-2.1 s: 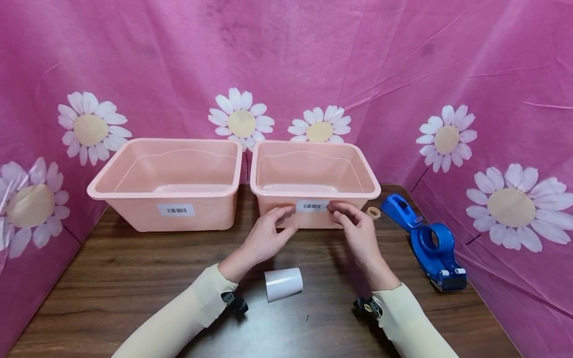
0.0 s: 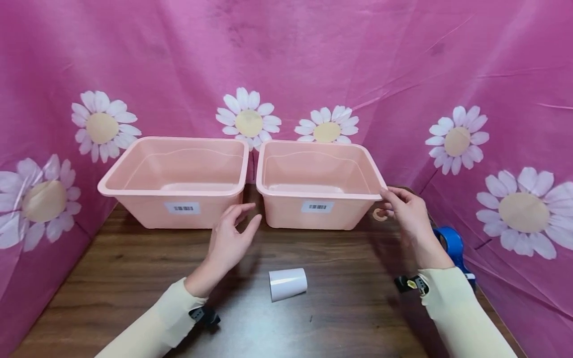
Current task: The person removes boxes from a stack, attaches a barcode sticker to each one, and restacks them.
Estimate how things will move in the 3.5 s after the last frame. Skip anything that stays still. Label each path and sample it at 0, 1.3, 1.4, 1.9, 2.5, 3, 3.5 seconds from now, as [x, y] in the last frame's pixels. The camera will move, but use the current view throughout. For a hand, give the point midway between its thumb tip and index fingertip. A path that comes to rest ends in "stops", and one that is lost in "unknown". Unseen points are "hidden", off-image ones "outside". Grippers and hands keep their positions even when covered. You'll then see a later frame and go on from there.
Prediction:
pink plastic bin with barcode sticker: [320, 187] [319, 186] [319, 186] [319, 186] [320, 187] [320, 184] [315, 173]
left hand: [261, 211] [105, 181] [108, 182] [112, 187] stops
right hand: [390, 189] [383, 188] [383, 189] [384, 187] [387, 184] [389, 181] [386, 168]

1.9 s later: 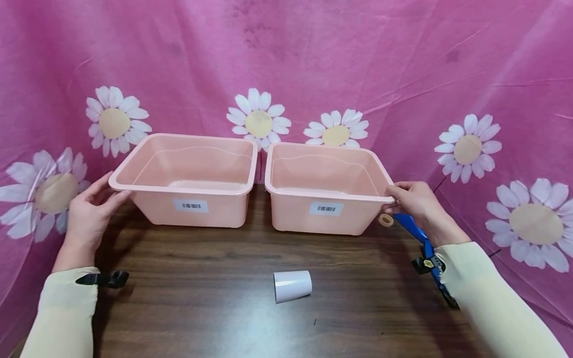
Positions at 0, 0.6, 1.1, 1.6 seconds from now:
pink plastic bin with barcode sticker: [328, 189] [329, 190] [329, 187] [325, 175]
right hand: [393, 191] [396, 189] [398, 186] [396, 173]

